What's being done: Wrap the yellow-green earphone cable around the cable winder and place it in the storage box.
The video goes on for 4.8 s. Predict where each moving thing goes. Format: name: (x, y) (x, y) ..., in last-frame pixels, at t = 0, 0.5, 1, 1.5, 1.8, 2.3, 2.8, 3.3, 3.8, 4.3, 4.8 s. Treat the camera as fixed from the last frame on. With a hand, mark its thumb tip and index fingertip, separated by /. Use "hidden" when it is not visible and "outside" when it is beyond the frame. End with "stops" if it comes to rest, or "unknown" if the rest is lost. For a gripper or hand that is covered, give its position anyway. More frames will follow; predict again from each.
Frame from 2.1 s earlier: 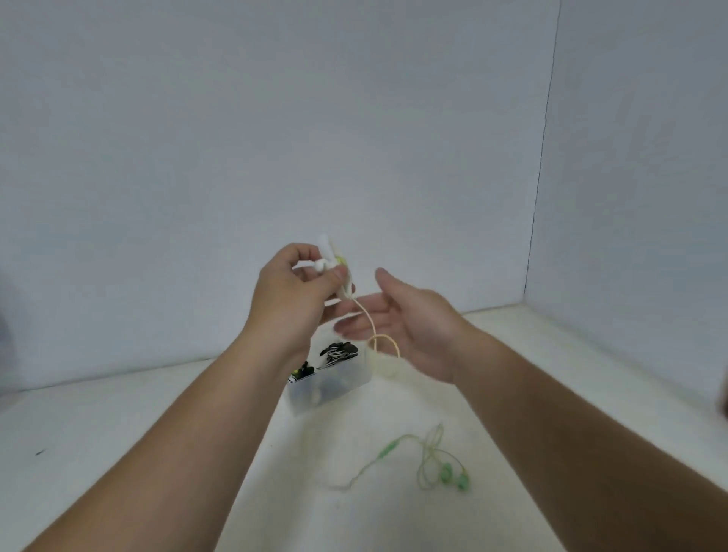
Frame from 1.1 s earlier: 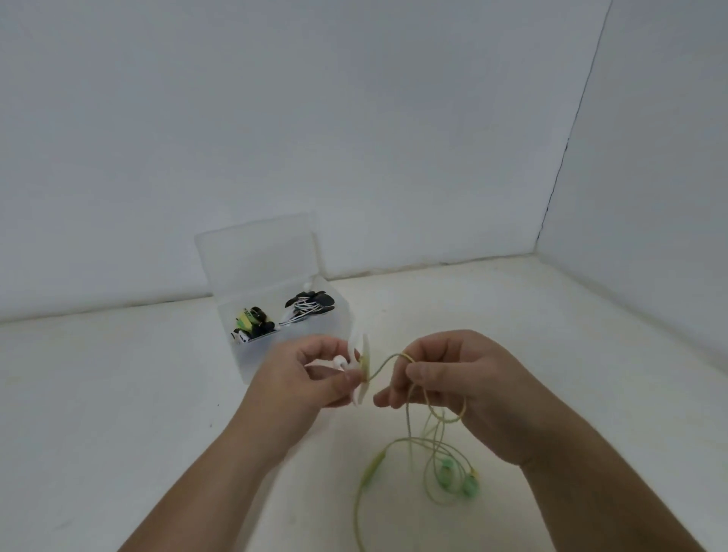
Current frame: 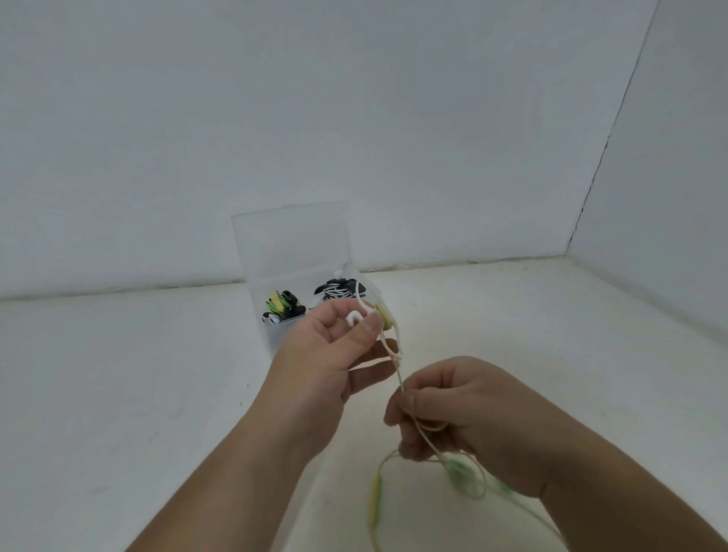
white cable winder: (379, 318) (316, 305) (321, 311) (348, 321) (346, 315) (383, 327) (415, 365) (427, 361) (399, 351) (441, 401) (458, 382)
yellow-green earphones: (427, 442) (459, 433) (490, 416) (488, 452) (451, 413) (452, 477) (475, 423) (467, 430) (462, 444) (477, 437) (472, 439)
left hand: (380, 319)/(378, 312) (318, 302)/(310, 301) (320, 308)/(323, 314) (348, 321)/(341, 317) (350, 321)/(343, 317) (387, 329)/(383, 324) (418, 375)/(418, 357) (433, 371)/(431, 346) (403, 359)/(403, 343) (447, 417)/(453, 383) (459, 399)/(460, 366)
right hand: (397, 403)/(386, 421) (447, 391)/(424, 366) (457, 362)/(467, 392) (445, 413)/(485, 446) (453, 370)/(447, 365) (389, 388)/(387, 415) (449, 323)/(443, 353) (430, 356)/(436, 395) (410, 378)/(406, 411) (467, 303)/(461, 339) (449, 320)/(451, 363)

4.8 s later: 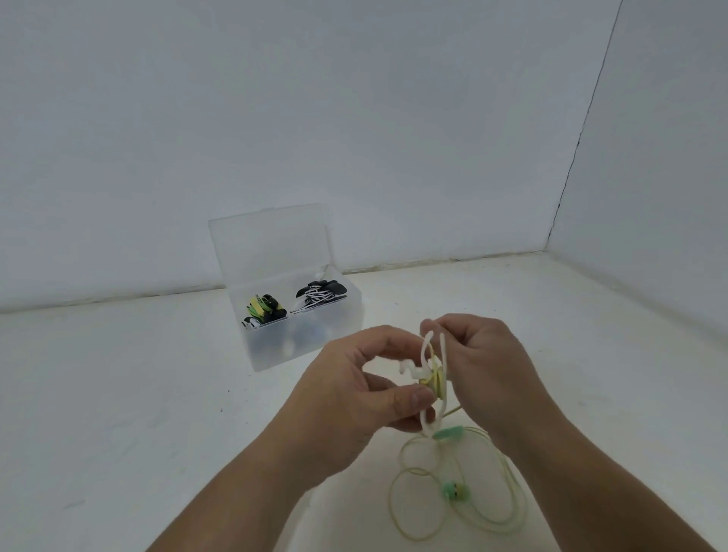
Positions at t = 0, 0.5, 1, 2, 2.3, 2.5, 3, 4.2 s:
white cable winder: (432, 378) (386, 341) (373, 348) (397, 390) (390, 396) (385, 398) (372, 421) (355, 353)
yellow-green earphones: (449, 434) (444, 449) (435, 430) (453, 442) (441, 437) (453, 434) (458, 403) (364, 451)
left hand: (433, 395)/(434, 361) (387, 351)/(379, 332) (376, 354)/(368, 339) (395, 404)/(405, 386) (394, 409)/(398, 391) (384, 408)/(391, 395) (373, 435)/(393, 412) (362, 356)/(363, 350)
right hand: (425, 317)/(428, 360) (394, 376)/(395, 426) (392, 366)/(395, 399) (446, 363)/(430, 362) (491, 273)/(447, 295) (472, 314)/(452, 293) (540, 297)/(512, 294) (334, 397)/(362, 424)

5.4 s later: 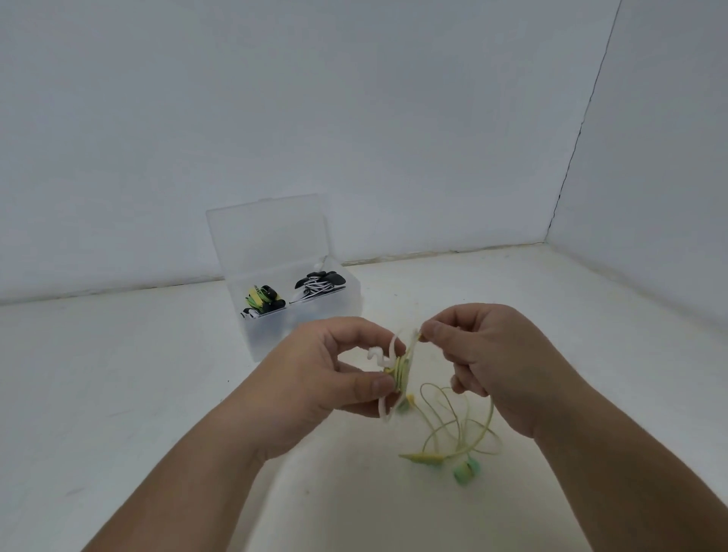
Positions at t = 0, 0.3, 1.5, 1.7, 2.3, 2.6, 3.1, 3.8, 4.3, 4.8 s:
white cable winder: (397, 371) (364, 324) (396, 362) (398, 367) (408, 375) (417, 393) (377, 332) (353, 325) (335, 320) (350, 327)
yellow-green earphones: (444, 423) (422, 444) (437, 414) (434, 412) (427, 423) (428, 427) (393, 461) (451, 420) (469, 449) (463, 453)
left hand: (400, 389)/(407, 355) (366, 327)/(368, 316) (399, 386)/(402, 357) (409, 396)/(406, 366) (412, 392)/(419, 368) (421, 412)/(422, 381) (378, 343)/(373, 324) (361, 333)/(354, 313) (338, 314)/(349, 316) (358, 323)/(350, 325)
right hand: (424, 331)/(422, 346) (373, 368)/(371, 400) (445, 283)/(434, 325) (450, 277)/(440, 319) (434, 300)/(439, 351) (426, 302)/(432, 353) (375, 358)/(386, 412) (420, 312)/(408, 344) (392, 384)/(395, 416) (381, 391)/(371, 420)

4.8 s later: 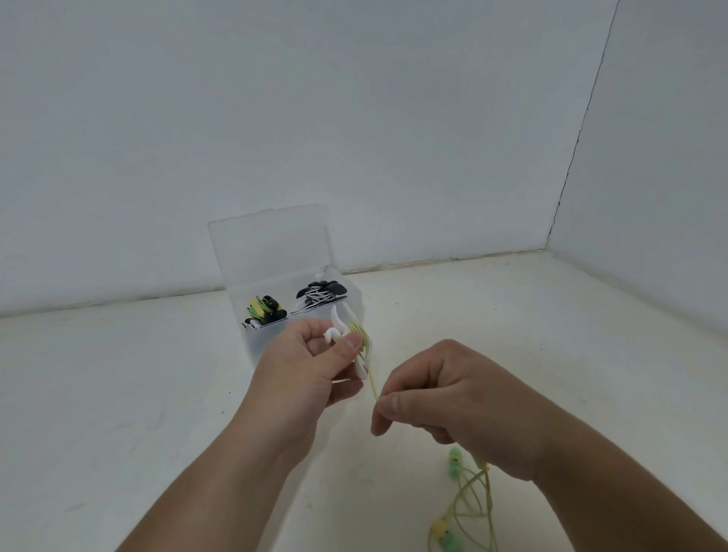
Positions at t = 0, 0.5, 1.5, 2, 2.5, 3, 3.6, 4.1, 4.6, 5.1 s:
white cable winder: (351, 338) (359, 338) (380, 339) (411, 374) (397, 351) (363, 330) (385, 363) (418, 387) (385, 344) (347, 334)
yellow-green earphones: (466, 467) (463, 472) (381, 419) (474, 422) (476, 439) (439, 455) (444, 368) (456, 406) (437, 441) (377, 383)
left hand: (359, 333)/(351, 335) (368, 335)/(356, 337) (387, 340)/(384, 341) (421, 390)/(414, 369) (411, 363)/(407, 349) (372, 333)/(364, 324) (391, 374)/(380, 358) (421, 402)/(423, 375) (384, 346)/(373, 337) (352, 334)/(343, 328)
right hand: (383, 403)/(374, 433) (377, 417)/(369, 448) (378, 453)/(401, 493) (440, 324)/(440, 361) (421, 335)/(419, 373) (375, 378)/(373, 422) (405, 362)/(408, 386) (433, 330)/(423, 340) (387, 374)/(390, 416) (384, 393)/(383, 428)

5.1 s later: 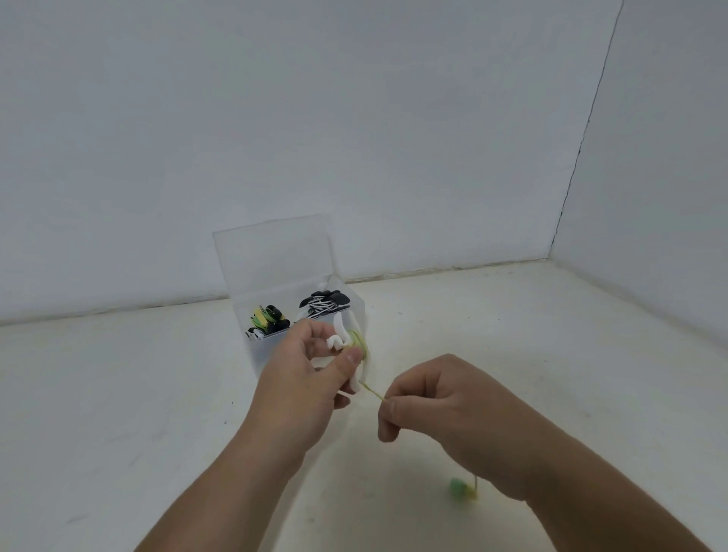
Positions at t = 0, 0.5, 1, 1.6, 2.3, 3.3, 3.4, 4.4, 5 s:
white cable winder: (350, 345) (268, 312) (191, 316) (255, 297) (302, 317) (369, 353) (375, 363) (400, 379) (385, 349)
yellow-green earphones: (380, 396) (379, 372) (341, 347) (330, 391) (418, 325) (389, 378) (394, 378) (437, 428) (402, 363)
left hand: (355, 345)/(346, 339) (270, 304)/(256, 304) (192, 308)/(171, 316) (263, 291)/(239, 287) (307, 318)/(295, 311) (381, 357)/(373, 341) (387, 368)/(380, 349) (440, 411)/(409, 356) (382, 346)/(374, 326)
right hand: (387, 406)/(387, 441) (433, 405)/(405, 380) (468, 358)/(451, 379) (492, 345)/(470, 335) (452, 317)/(472, 349) (388, 377)/(391, 426) (396, 370)/(401, 421) (410, 343)/(403, 375) (401, 347)/(400, 371)

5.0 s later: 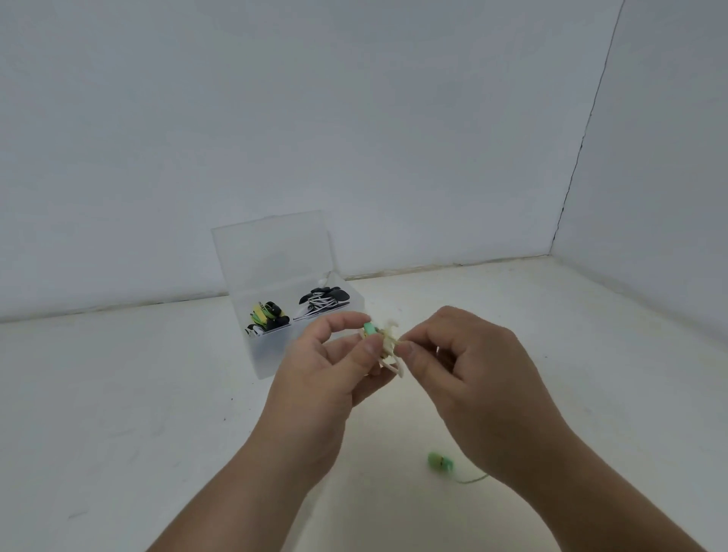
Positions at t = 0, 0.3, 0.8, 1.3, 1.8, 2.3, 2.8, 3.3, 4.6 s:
white cable winder: (384, 345) (380, 339) (412, 385) (402, 383) (399, 375) (406, 382) (347, 319) (319, 320) (404, 377)
yellow-green earphones: (402, 359) (396, 364) (464, 428) (459, 422) (452, 413) (453, 412) (395, 371) (410, 361) (443, 392)
left hand: (381, 342)/(374, 321) (367, 336)/(371, 312) (401, 380)/(425, 354) (404, 395)/(413, 361) (396, 388)/(401, 348) (402, 379)/(407, 350) (329, 317)/(341, 295) (309, 312)/(329, 289) (399, 374)/(417, 349)
right hand: (400, 343)/(400, 367) (395, 362)/(405, 395) (428, 350)/(450, 387) (424, 345)/(417, 370) (428, 330)/(417, 360) (421, 336)/(411, 367) (402, 367)/(417, 410) (431, 367)/(438, 406) (431, 334)/(429, 370)

